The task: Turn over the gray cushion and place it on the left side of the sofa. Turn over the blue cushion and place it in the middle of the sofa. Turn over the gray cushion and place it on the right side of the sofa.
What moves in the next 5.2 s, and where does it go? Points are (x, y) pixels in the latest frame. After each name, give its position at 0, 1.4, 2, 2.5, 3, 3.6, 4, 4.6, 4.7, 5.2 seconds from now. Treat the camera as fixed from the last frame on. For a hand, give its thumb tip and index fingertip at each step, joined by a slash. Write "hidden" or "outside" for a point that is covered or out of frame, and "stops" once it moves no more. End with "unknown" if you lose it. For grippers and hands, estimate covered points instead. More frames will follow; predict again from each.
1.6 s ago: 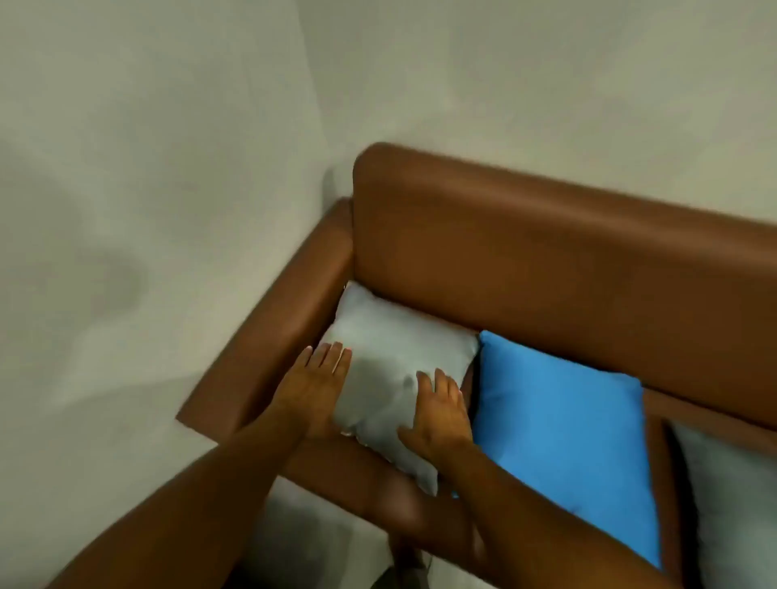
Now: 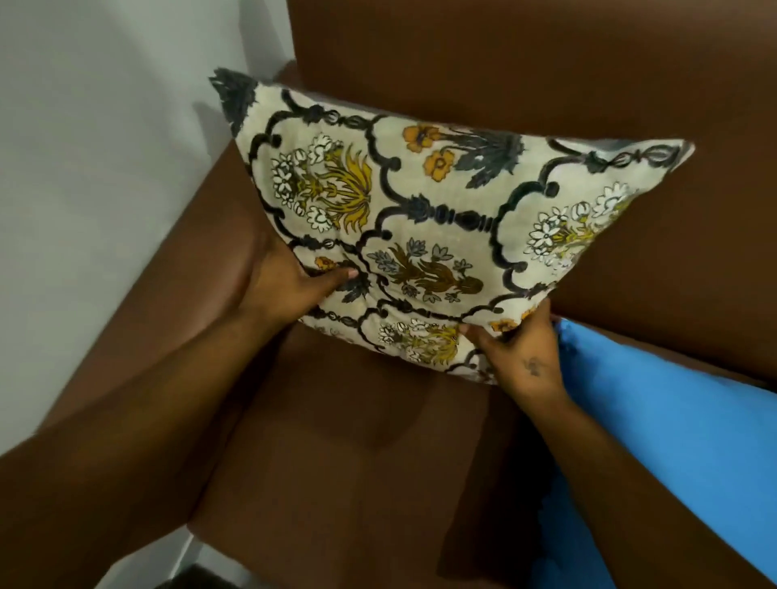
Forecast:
gray-backed cream floral cushion: (425, 237) (385, 272) stops
blue fan-patterned cushion: (680, 449) (753, 330) outside stops
left hand: (357, 267)/(303, 208) (762, 421)/(654, 309) (755, 482)/(648, 427) unknown
right hand: (460, 327)/(511, 279) outside outside unknown

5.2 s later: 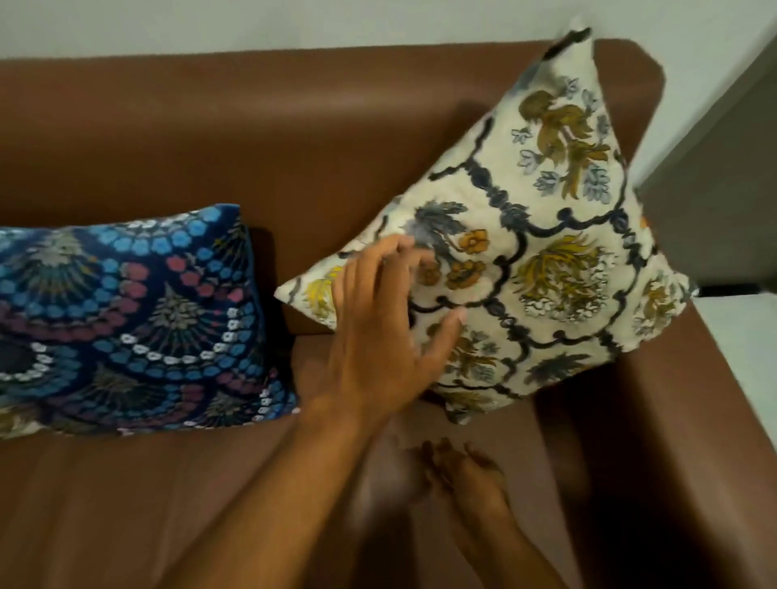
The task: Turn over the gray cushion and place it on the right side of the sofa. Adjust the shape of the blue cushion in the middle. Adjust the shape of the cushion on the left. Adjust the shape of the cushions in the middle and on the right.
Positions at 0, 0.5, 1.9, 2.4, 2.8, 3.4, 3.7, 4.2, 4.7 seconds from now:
gray-backed cream floral cushion: (15, 421) (15, 421) (15, 421) (15, 421) outside outside outside outside outside
blue fan-patterned cushion: (134, 322) (211, 322) (186, 287) (188, 315) stops
left hand: (458, 310)/(424, 263) outside (45, 299)/(3, 276) outside outside outside outside outside outside
right hand: (436, 458)/(445, 451) (215, 414)/(255, 358) (157, 451)/(171, 435) outside/(32, 454) outside outside outside outside (138, 397)/(159, 392)

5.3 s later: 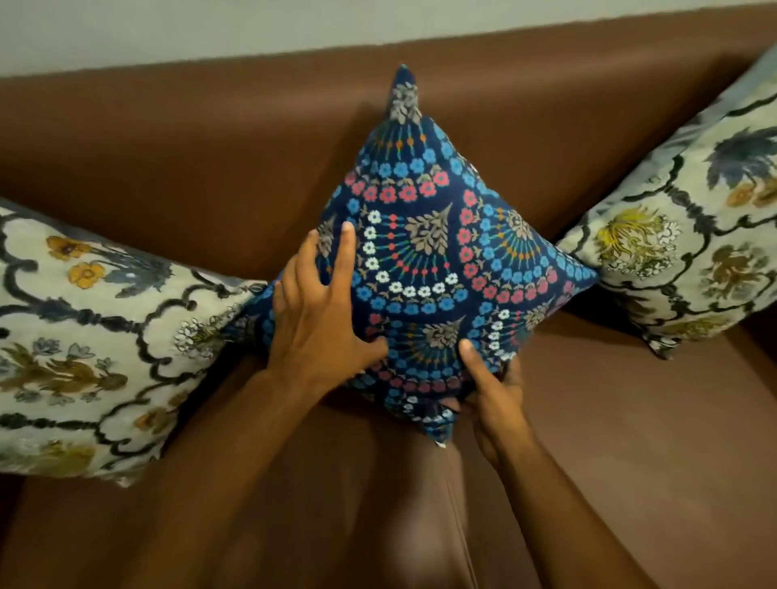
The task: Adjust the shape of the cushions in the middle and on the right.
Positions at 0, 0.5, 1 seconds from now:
blue fan-patterned cushion: (419, 273) (332, 285) (332, 285)
gray-backed cream floral cushion: (692, 231) (692, 231) (680, 199)
left hand: (392, 344)/(343, 224) (718, 302)/(726, 166) (719, 263)/(736, 145)
right hand: (458, 349)/(479, 331) (743, 335)/(725, 349) (772, 282)/(729, 299)

